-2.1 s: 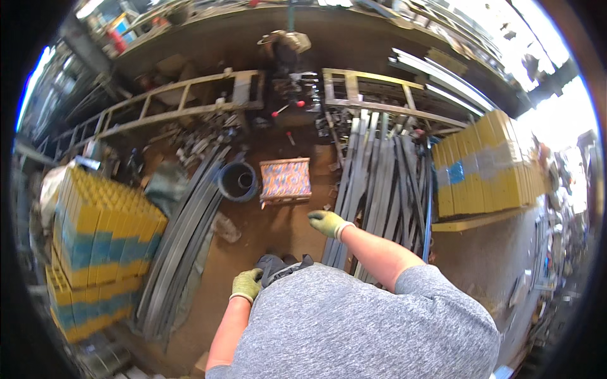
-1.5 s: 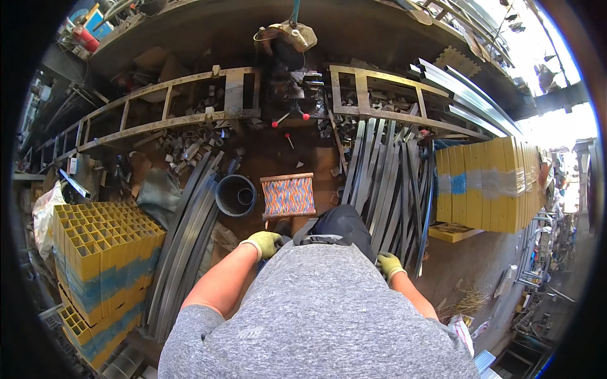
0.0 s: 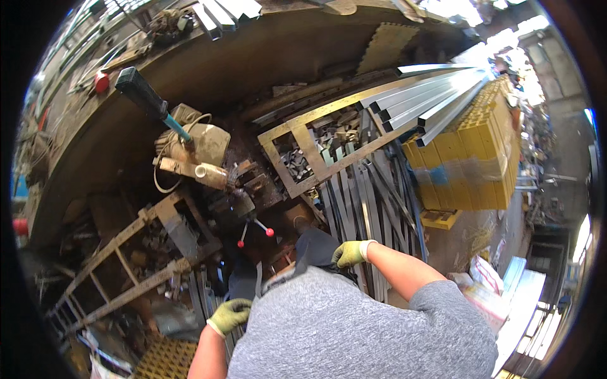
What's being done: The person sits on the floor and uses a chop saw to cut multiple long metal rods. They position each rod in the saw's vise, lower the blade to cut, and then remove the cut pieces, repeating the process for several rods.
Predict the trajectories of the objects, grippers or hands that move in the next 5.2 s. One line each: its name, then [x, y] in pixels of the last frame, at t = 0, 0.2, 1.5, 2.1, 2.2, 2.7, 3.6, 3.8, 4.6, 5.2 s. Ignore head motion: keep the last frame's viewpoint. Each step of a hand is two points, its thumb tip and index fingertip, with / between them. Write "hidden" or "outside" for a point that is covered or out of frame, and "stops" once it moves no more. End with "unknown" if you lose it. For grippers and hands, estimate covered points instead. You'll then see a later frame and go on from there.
long silver square metal tube: hidden hidden [394, 95] [365, 120] [356, 131] [324, 143] [302, 146] stops
vise crank handle with red knobs: [253, 229] [253, 229] [253, 229] [253, 229] [253, 229] [253, 229] [253, 229] [253, 229] [257, 221] [259, 212]
left hand: [253, 312]/[255, 308] [243, 312]/[248, 307] [206, 261]/[208, 257] [212, 265]/[212, 260] [214, 262]/[213, 256] [219, 252]/[217, 246] [227, 247]/[224, 241] [226, 247]/[224, 240] [259, 238]/[249, 229] [292, 219]/[293, 214]
right hand: [338, 265]/[335, 266] [319, 240]/[319, 237] [379, 94]/[372, 92] [325, 126]/[323, 123] [307, 140]/[305, 139] [285, 160]/[289, 149] [273, 162]/[266, 153] stops

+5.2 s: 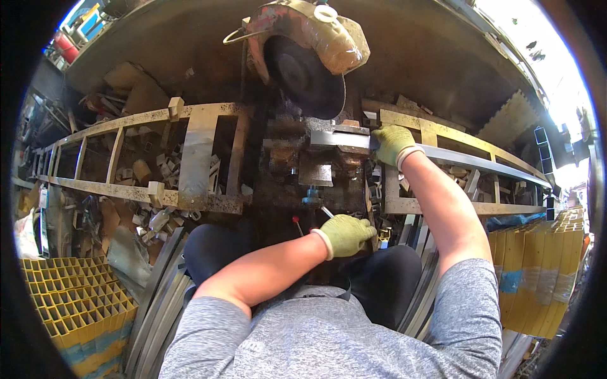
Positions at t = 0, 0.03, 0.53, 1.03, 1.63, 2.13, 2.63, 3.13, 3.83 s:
vise crank handle with red knobs: [321, 208] [320, 209] [316, 209] [318, 210] [312, 213] [309, 211] [298, 209] [286, 215] [306, 206]
left hand: [364, 243]/[368, 236] [362, 243]/[368, 236] [343, 241]/[359, 235] [348, 245]/[364, 236] [351, 242]/[353, 237] [284, 223]/[280, 217] [289, 221]/[285, 230] [292, 214]/[301, 221] [314, 221]/[301, 203]
right hand: [380, 150]/[376, 138] [380, 149]/[376, 138] [379, 149]/[376, 138] [379, 150]/[373, 140] [382, 153]/[378, 142] [326, 232]/[338, 214] [303, 230]/[311, 222] [282, 228]/[287, 223] [339, 228]/[334, 224]

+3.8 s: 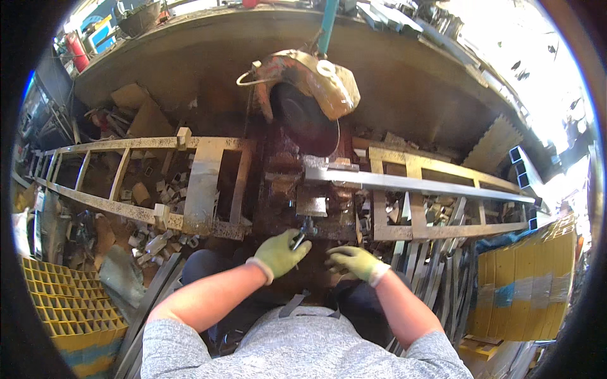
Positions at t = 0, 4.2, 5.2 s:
chop saw head with blade and blue lever: [303, 95] [326, 129] [317, 132]
vise crank handle with red knobs: [303, 234] [296, 245] [296, 245]
left hand: [311, 246]/[298, 232] [257, 204]/[259, 197] [290, 227]/[292, 220]
right hand: [332, 254]/[328, 252] outside [509, 38]/[497, 40]

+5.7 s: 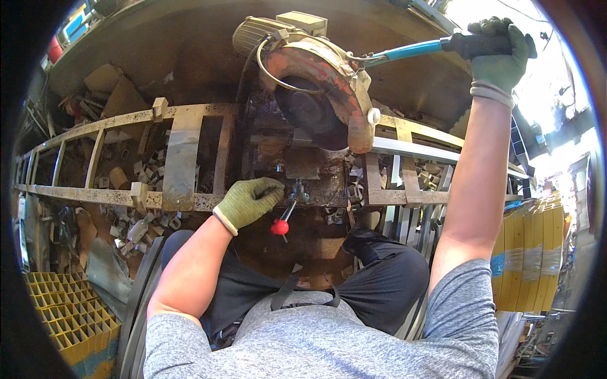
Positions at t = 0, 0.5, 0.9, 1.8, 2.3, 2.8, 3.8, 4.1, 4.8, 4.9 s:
chop saw head with blade and blue lever: [315, 83] [316, 85] [315, 82] [312, 83] [312, 85] [312, 79] [291, 53] stops
left hand: [279, 195]/[281, 189] [281, 197]/[280, 190] [278, 196]/[278, 188] [276, 196]/[277, 189] [278, 197]/[279, 188] [280, 178]/[277, 160] [275, 190]/[275, 178] [271, 188]/[270, 178] [296, 215]/[279, 210] [304, 225]/[281, 217]
right hand: [513, 34]/[504, 27] [520, 63]/[512, 53] [522, 70]/[515, 59] [522, 73]/[515, 61] [526, 97]/[519, 85] outside [310, 111]/[310, 97] [291, 155]/[295, 143] [321, 210]/[321, 204] [296, 225]/[298, 215]

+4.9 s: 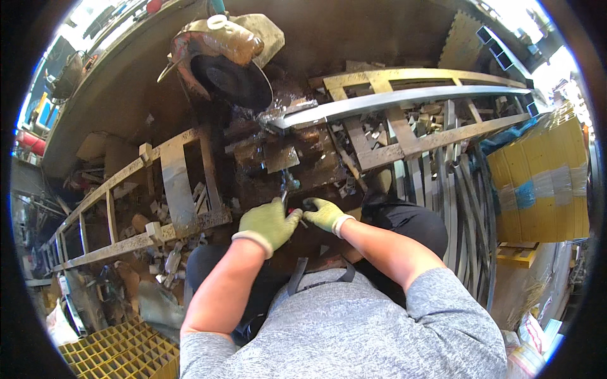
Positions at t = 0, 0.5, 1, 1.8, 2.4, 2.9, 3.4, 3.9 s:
long silver square metal tube: [403, 97] [403, 97] [403, 97] [430, 84] [437, 99] [408, 108] [311, 122] [275, 123]
vise crank handle with red knobs: [286, 202] [279, 199] [291, 195] [304, 199] stops
left hand: [299, 212]/[278, 210] [278, 211]/[271, 209] [308, 190]/[320, 193] [323, 134]/[324, 102] [319, 134]/[321, 111] [231, 179]/[236, 142] [167, 194]/[168, 163] [182, 177]/[179, 154]
right hand: [303, 211]/[304, 200] [282, 209]/[285, 212] [290, 212]/[307, 208] [373, 96]/[368, 97] [424, 100]/[401, 95] [436, 100]/[415, 89] [351, 113]/[341, 111] [348, 113]/[355, 91]

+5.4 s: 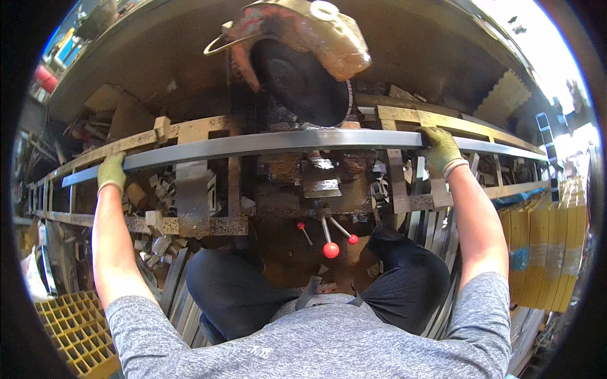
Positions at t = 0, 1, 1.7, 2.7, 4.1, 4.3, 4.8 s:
long silver square metal tube: [308, 139] [340, 136] [293, 146] [217, 151] [227, 151] [267, 149] [299, 144]
vise crank handle with red knobs: [333, 231] [333, 231] [333, 231] [333, 231] [333, 231] [333, 231] [325, 220]
left hand: [122, 169]/[127, 147] [115, 169]/[123, 151] [182, 165]/[182, 146] [141, 173]/[143, 158] [164, 172]/[163, 144] [217, 169]/[219, 138] [222, 163]/[223, 139]
right hand: [420, 151]/[419, 128] [412, 149]/[408, 130] [407, 137]/[402, 127] [412, 148]/[407, 131] [398, 138]/[394, 129] [395, 144]/[391, 135] [316, 252]/[311, 235]

